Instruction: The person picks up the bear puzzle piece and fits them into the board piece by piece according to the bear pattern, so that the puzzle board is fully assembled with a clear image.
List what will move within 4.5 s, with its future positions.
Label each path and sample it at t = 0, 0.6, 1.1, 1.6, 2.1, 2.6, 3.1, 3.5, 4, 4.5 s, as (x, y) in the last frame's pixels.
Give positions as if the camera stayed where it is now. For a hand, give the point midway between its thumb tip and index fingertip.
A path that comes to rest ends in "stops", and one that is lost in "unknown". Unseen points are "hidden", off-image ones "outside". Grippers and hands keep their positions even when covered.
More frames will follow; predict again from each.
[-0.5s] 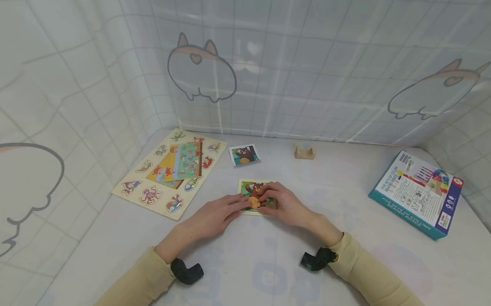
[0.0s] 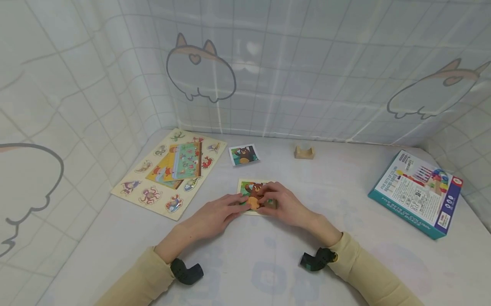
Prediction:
green and brown puzzle piece: (305, 221) (305, 221) (305, 221) (305, 221) (305, 221) (305, 221) (305, 217) (305, 215) (304, 209) (303, 209)
right hand: (252, 211) (254, 208) (255, 207) (255, 207) (262, 198) (293, 201) (299, 219) (297, 221) (299, 212) (300, 214)

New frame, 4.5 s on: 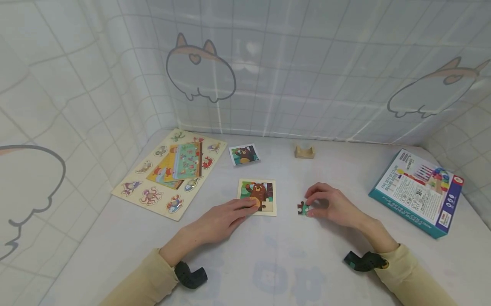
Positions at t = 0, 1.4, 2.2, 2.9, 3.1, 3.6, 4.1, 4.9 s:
green and brown puzzle piece: (304, 208) (302, 206) (283, 203) (270, 203) stops
right hand: (301, 214) (300, 211) (281, 207) (267, 207) stops

